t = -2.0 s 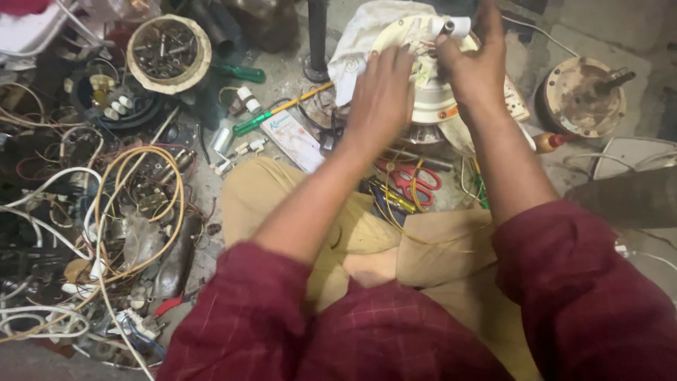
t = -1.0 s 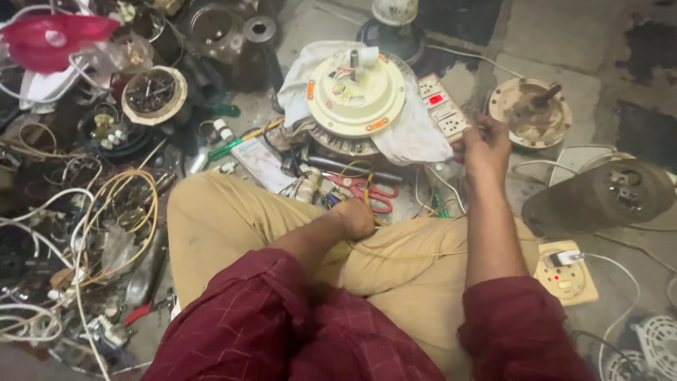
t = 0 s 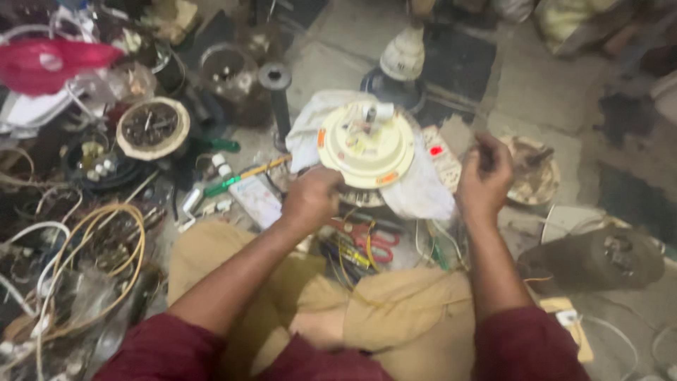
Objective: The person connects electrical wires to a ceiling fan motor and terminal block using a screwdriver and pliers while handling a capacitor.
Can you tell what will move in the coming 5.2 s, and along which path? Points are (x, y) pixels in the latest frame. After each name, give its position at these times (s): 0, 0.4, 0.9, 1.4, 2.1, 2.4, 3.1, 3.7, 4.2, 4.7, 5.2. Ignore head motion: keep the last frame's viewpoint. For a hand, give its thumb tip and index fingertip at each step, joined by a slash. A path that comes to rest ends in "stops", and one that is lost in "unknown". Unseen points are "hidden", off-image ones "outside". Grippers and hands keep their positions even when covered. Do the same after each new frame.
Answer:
cream ceiling fan motor with capacitor: (365, 143) (356, 129) (361, 133) (374, 140) stops
green-handled screwdriver with yellow shaft: (433, 235) (433, 235) (433, 235) (433, 235) (411, 213) (406, 159) (403, 157) (394, 154) (392, 147) (394, 152) (397, 152)
left hand: (337, 191)/(342, 181) (362, 157)/(325, 102) (355, 129)/(345, 94) (370, 135)/(366, 118) (368, 134)/(363, 110) (380, 134)/(362, 90) (380, 129)/(373, 90) (381, 128)/(375, 89) (379, 129)/(373, 90) stops
right hand: (475, 152)/(480, 138) (390, 97)/(388, 92) (414, 151)/(413, 139) (360, 250)/(355, 229) (389, 199)/(385, 206) (397, 156)/(401, 142) (398, 154)/(400, 140) (392, 150)/(392, 139) (394, 142)/(390, 138) (390, 152)/(395, 136) (396, 152)/(396, 135)

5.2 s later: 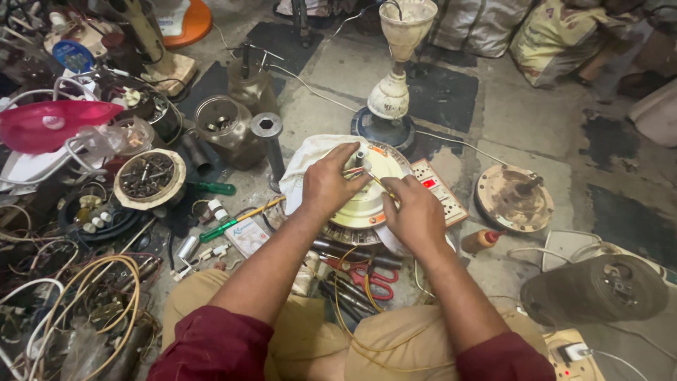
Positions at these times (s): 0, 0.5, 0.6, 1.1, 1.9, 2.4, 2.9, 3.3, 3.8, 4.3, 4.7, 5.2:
cream ceiling fan motor with capacitor: (367, 187) (362, 186) (361, 186) (361, 184) (361, 186) (360, 189) (360, 188) (366, 185) (358, 185) stops
green-handled screwdriver with yellow shaft: (389, 194) (385, 186) (392, 191) (386, 184) (385, 187) (386, 187) (386, 188) (419, 212) (374, 151) (363, 151) (362, 161) (417, 170)
left hand: (370, 176)/(358, 143) (368, 174)/(357, 141) (368, 173)/(357, 141) (369, 173)/(357, 140) (367, 173)/(355, 143) (367, 175)/(355, 144) (365, 176)/(354, 144) (360, 183)/(355, 166) (329, 189)/(311, 169) (317, 180)/(314, 169) (319, 183)/(315, 166) (304, 185)/(294, 168)
right hand: (386, 197)/(385, 181) (386, 185)/(384, 183) (379, 195)/(384, 182) (386, 181)/(382, 188) (378, 190)/(383, 180) (382, 184)/(386, 181) (381, 188)/(384, 189) (411, 213)/(416, 207) (365, 184)/(361, 135) (353, 183)/(356, 140) (366, 179)/(344, 151) (390, 170)/(413, 162)

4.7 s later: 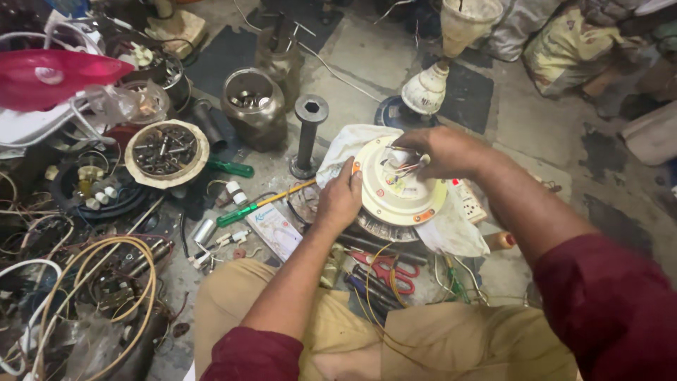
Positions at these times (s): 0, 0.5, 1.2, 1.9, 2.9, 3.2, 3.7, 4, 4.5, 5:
cream ceiling fan motor with capacitor: (400, 181) (401, 182) (417, 187) (410, 180) stops
green-handled screwdriver with yellow shaft: (415, 160) (473, 175) (475, 236) (478, 287) (468, 267) (487, 245) (518, 253) (515, 246) (537, 251) (484, 278)
test probe with black grip and yellow lead: hidden hidden hidden hidden hidden hidden (306, 230) (273, 212) (349, 235) (350, 218)
test probe with black grip and yellow lead: hidden hidden hidden hidden hidden hidden (317, 233) (282, 220) (355, 248) (427, 248)
left hand: (358, 176)/(351, 156) (341, 176)/(331, 156) (367, 194)/(370, 177) (313, 214)/(302, 200) (348, 250)/(344, 240) (344, 268)/(342, 261) (338, 233)/(297, 214) (288, 205)/(266, 203) (346, 225)/(355, 242) (343, 223)/(353, 232)
right hand: (418, 179)/(396, 146) (447, 173)/(464, 166) (449, 227)/(449, 201) (410, 278)/(407, 262) (451, 267)/(461, 255) (468, 242)/(482, 250) (506, 243)/(510, 236) (501, 238)/(504, 231) (512, 237)/(504, 223) (426, 254)/(422, 257)

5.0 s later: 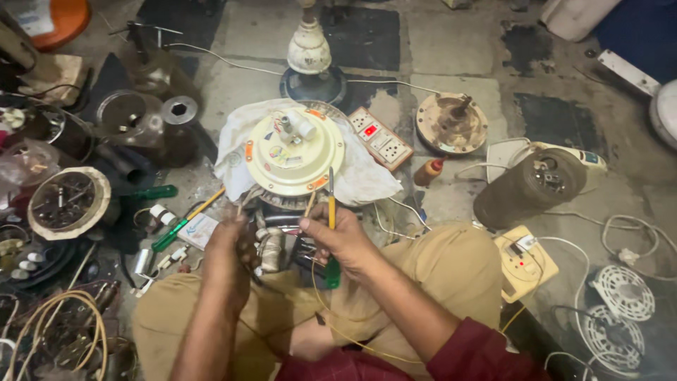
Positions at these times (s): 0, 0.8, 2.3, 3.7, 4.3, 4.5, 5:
green-handled screwdriver with yellow shaft: (332, 228) (317, 233) (322, 226) (393, 186) (414, 139) (411, 139) (369, 175)
test probe with black grip and yellow lead: (241, 210) (273, 215) (285, 220) (228, 215) (219, 221) (219, 216) (243, 205)
test probe with black grip and yellow lead: (307, 215) (302, 230) (300, 222) (237, 215) (227, 220) (229, 218) (356, 169)
left hand: (236, 217)/(249, 222) (271, 211)/(284, 211) (287, 227)/(289, 221) (228, 223)/(236, 225) (222, 227)/(231, 227) (223, 227)/(231, 227) (255, 200)/(255, 196)
right hand: (303, 221)/(307, 224) (296, 235)/(297, 232) (296, 227)/(299, 222) (371, 178)/(371, 179) (402, 142)/(403, 136) (400, 144)/(401, 138) (357, 171)/(352, 173)

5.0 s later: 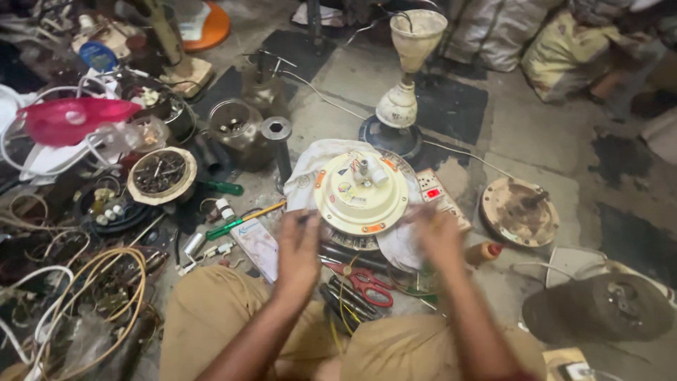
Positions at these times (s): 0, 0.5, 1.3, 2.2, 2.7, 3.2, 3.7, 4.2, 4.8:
green-handled screwdriver with yellow shaft: (428, 228) (400, 239) (453, 233) (459, 230) stops
test probe with black grip and yellow lead: (304, 219) (320, 198) (331, 176) (332, 173) (328, 203) (321, 193) (322, 191) (331, 180) (324, 200)
test probe with black grip and yellow lead: (415, 217) (380, 216) (437, 222) (438, 219) stops
left hand: (315, 218)/(316, 214) (323, 208)/(327, 200) (334, 178)/(333, 169) (335, 176)/(332, 171) (341, 206)/(337, 200) (328, 192)/(324, 189) (329, 192)/(326, 187) (339, 178)/(336, 173) (330, 201)/(326, 198)
right hand: (416, 219)/(409, 220) (380, 229)/(376, 222) (433, 220)/(434, 222) (439, 223)/(441, 226) stops

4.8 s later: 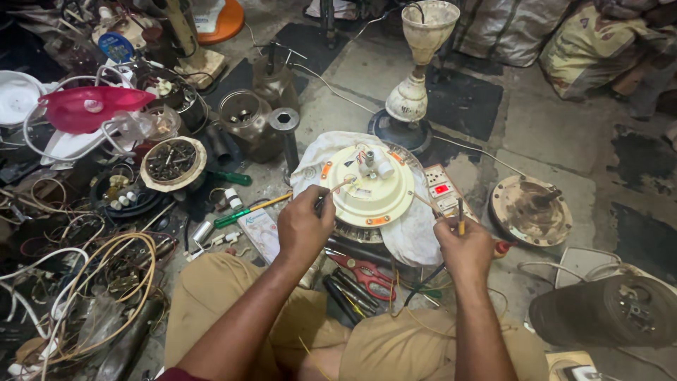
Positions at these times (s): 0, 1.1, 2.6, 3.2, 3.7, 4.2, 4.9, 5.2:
green-handled screwdriver with yellow shaft: (461, 228) (414, 228) (350, 278) (391, 162) (396, 191) (404, 174) (389, 184) (391, 189)
test probe with black grip and yellow lead: (325, 196) (329, 192) (332, 231) (259, 197) (265, 197) (269, 194) stops
test probe with black grip and yellow lead: (438, 215) (400, 210) (339, 231) (266, 198) (272, 198) (275, 196) stops
left hand: (331, 197)/(327, 194) (336, 192)/(333, 189) (334, 238)/(338, 234) (261, 201)/(267, 200) (267, 201)/(271, 199) stops
right hand: (441, 222)/(444, 224) (401, 216)/(403, 216) (336, 262)/(343, 256) (366, 160)/(371, 159) (371, 157)/(376, 175) (401, 181)/(406, 170) (387, 189)/(397, 185) (385, 190)/(398, 186)

